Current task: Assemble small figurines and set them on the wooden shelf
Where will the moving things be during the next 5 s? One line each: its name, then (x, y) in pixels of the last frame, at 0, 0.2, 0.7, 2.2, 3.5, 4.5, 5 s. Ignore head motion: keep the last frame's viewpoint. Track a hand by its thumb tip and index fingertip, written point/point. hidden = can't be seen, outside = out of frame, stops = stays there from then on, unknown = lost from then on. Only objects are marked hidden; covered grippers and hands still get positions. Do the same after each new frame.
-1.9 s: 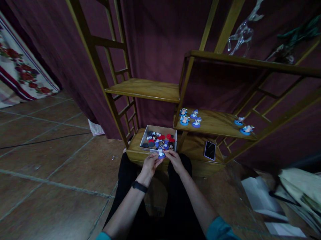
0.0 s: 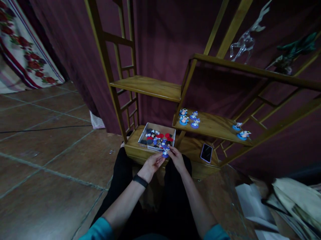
right hand: (168, 152)/(168, 147) (167, 152)/(167, 148) (168, 151)/(166, 147) (167, 154)/(166, 155) (162, 159)/(165, 148) (162, 159)/(165, 148) (165, 156)/(165, 150)

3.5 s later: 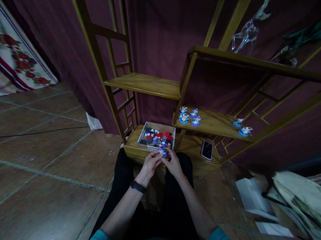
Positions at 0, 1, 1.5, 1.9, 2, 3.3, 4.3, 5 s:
right hand: (163, 159)/(166, 148) (163, 160)/(166, 148) (166, 156)/(166, 150) (168, 155)/(168, 148) stops

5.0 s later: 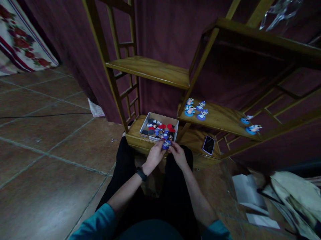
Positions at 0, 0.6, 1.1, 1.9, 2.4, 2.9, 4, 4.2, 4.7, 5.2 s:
small purple and white duck figurine: (167, 144) (165, 142) (166, 142) (167, 144) (166, 142) (166, 142) (164, 135) (165, 133) (166, 133) (160, 130)
left hand: (165, 150)/(167, 142) (168, 148)/(167, 145) (167, 146)/(168, 144) (165, 144)/(166, 144) (165, 145)/(164, 142) (165, 145)/(164, 143) (162, 138)/(161, 134) (163, 136)/(163, 132) (164, 135)/(163, 132) (158, 134)/(157, 130)
right hand: (170, 147)/(169, 142) (170, 149)/(168, 143) (170, 149)/(169, 142) (172, 147)/(170, 144) (171, 147)/(170, 142) (171, 145)/(168, 141) (166, 138)/(165, 134) (168, 135)/(167, 131) (169, 134)/(168, 131) (163, 133)/(163, 130)

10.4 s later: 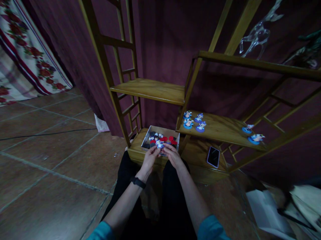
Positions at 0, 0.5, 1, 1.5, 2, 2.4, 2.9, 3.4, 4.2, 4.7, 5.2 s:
left hand: (161, 150)/(160, 146) (159, 147)/(161, 149) (157, 146)/(161, 151) (157, 147)/(162, 152) (157, 148)/(160, 150) (158, 149)/(159, 147) stops

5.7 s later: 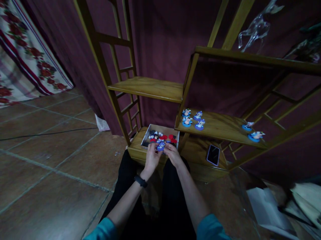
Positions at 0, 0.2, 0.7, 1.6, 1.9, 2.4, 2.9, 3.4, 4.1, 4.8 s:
small purple and white duck figurine: (161, 145) (162, 147) (166, 147) (167, 148) (167, 148) (162, 145) stops
left hand: (162, 151)/(160, 146) (162, 151)/(162, 146) (162, 153)/(165, 147) (163, 153)/(166, 149) (163, 153)/(166, 148) (163, 150)/(161, 144) stops

